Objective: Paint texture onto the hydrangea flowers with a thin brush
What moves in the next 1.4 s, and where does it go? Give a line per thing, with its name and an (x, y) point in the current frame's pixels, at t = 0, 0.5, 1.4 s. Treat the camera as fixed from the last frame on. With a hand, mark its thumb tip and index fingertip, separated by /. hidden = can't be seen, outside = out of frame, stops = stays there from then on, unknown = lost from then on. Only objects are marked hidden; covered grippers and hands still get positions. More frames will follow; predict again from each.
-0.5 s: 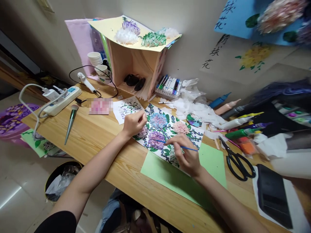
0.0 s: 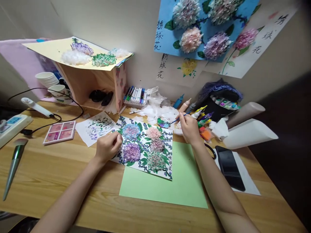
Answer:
thin blue paintbrush: (178, 119) (179, 118) (158, 140)
right hand: (180, 113)/(176, 120) (181, 113)/(176, 120) (154, 139)/(155, 145)

